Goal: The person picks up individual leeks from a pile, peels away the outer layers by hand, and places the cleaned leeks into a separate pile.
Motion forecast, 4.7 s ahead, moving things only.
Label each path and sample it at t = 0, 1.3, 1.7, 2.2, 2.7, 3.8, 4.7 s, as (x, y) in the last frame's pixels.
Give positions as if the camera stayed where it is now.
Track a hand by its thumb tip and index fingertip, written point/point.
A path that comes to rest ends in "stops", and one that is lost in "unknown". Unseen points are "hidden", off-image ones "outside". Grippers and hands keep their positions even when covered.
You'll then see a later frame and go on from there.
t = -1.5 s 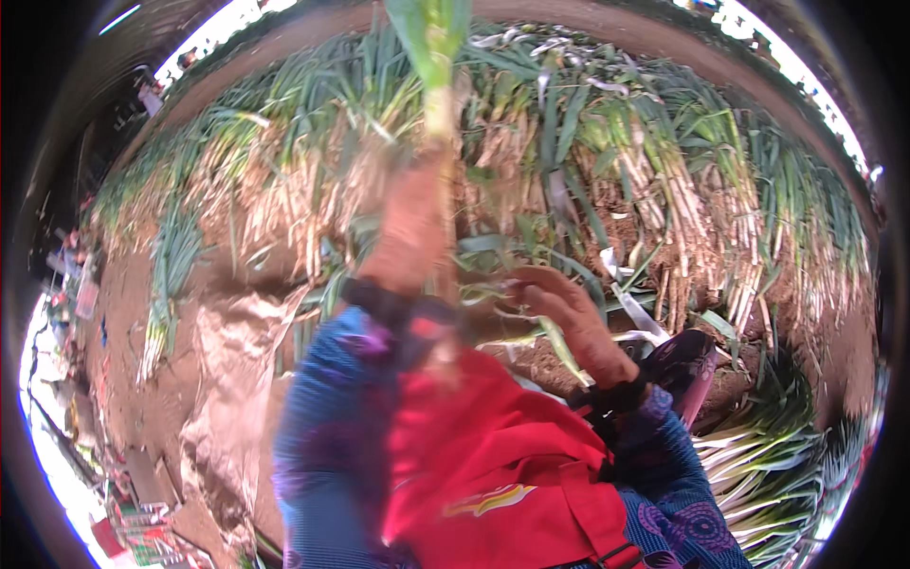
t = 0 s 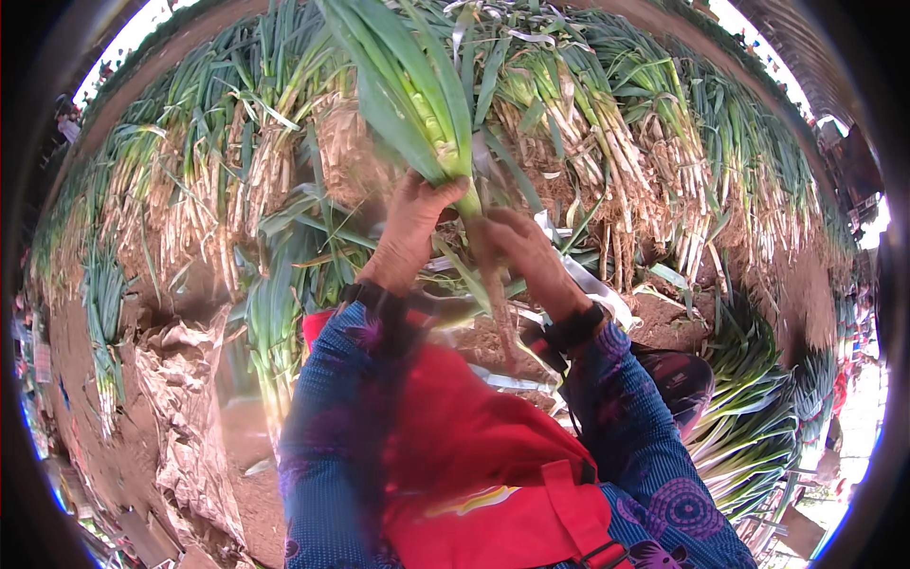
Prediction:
large leek with green leaves: (464, 196) (326, 180) (342, 188) (517, 210) (557, 233) (607, 212) (669, 220)
left hand: (461, 182)/(451, 162) (302, 173)/(298, 160) (327, 181)/(318, 170) (517, 225)/(523, 200) (556, 238)/(539, 221) (578, 204)/(577, 202) (487, 225)/(491, 226)
right hand: (493, 231)/(479, 221) (623, 282)/(624, 271) (617, 277)/(617, 279) (513, 192)/(499, 177) (565, 211)/(552, 197) (634, 187)/(613, 178) (715, 202)/(687, 179)

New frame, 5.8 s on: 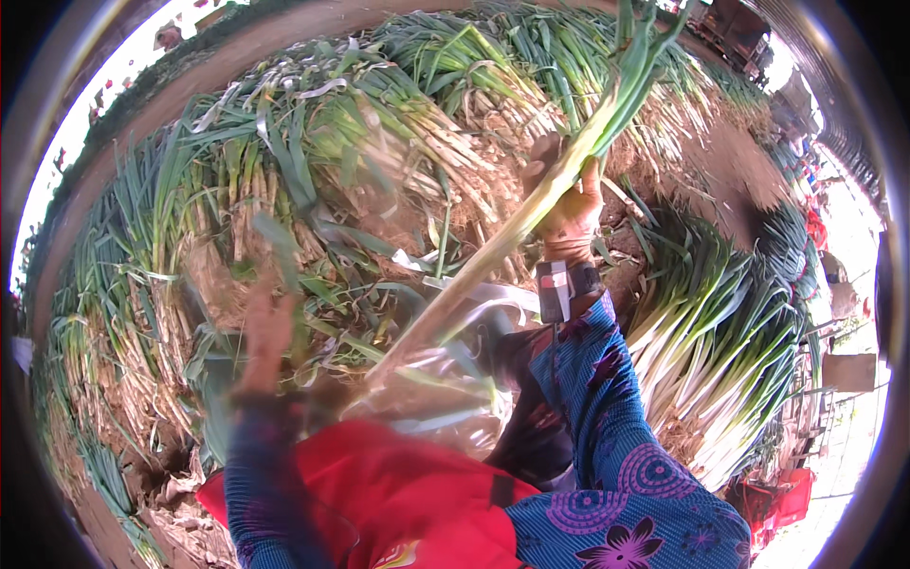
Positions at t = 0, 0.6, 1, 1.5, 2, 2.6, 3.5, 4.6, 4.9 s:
large leek with green leaves: (540, 203) (487, 210) (454, 218) (400, 228) (370, 270) (312, 255) (326, 203) (346, 203) (352, 200)
left hand: (285, 292)/(271, 275) (376, 361)/(365, 322) (354, 422)/(357, 405) (340, 443)/(338, 436) (348, 461)/(353, 454) (274, 451)/(276, 425) (239, 373)/(250, 372) (261, 356)/(270, 350) (268, 357)/(274, 351)
right hand: (601, 161)/(574, 139) (568, 152)/(546, 134) (520, 153)/(482, 135) (442, 172)/(408, 172) (419, 174)/(389, 167) (375, 187)/(357, 188) (385, 185)/(375, 180) (418, 172)/(402, 166) (419, 168)/(403, 161)

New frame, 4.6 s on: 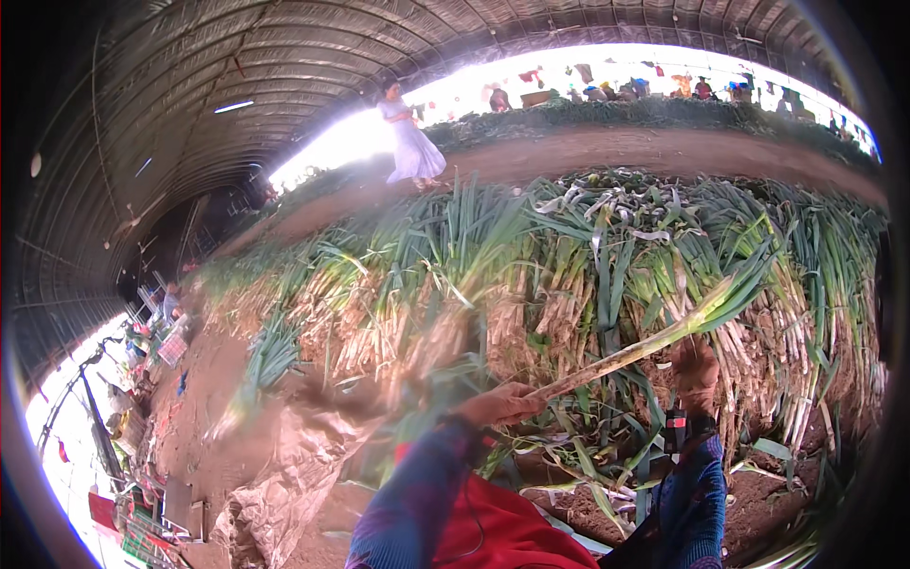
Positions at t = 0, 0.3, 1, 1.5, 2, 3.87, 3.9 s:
large leek with green leaves: (654, 343) (659, 343) (659, 330) (632, 303) (573, 285) stops
left hand: (539, 404)/(541, 405) (544, 408)/(545, 408) (538, 401)/(539, 410) (523, 387)/(529, 390) (500, 358)/(505, 359) (525, 359)/(527, 363) (526, 360)/(528, 365)
right hand: (705, 344)/(696, 334) (706, 341)/(698, 331) (696, 336)/(689, 319) (658, 304)/(664, 280) (615, 279)/(609, 272) (570, 293)/(558, 295) (573, 292)/(559, 294)

